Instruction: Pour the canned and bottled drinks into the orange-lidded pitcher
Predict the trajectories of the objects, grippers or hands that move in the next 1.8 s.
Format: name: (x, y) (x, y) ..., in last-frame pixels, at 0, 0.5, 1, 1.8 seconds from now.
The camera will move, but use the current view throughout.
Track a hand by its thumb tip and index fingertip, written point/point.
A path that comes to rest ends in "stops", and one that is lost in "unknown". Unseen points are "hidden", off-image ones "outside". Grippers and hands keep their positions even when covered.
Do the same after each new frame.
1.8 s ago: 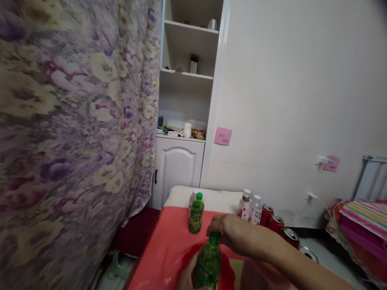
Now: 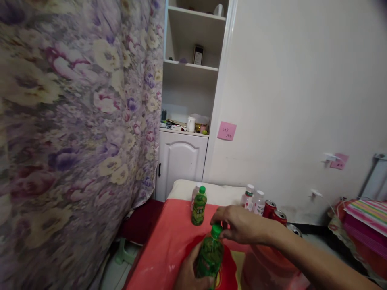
left hand: (214, 282)/(210, 241) (214, 282)/(211, 241) (209, 275)/(206, 239) (211, 275)/(207, 238)

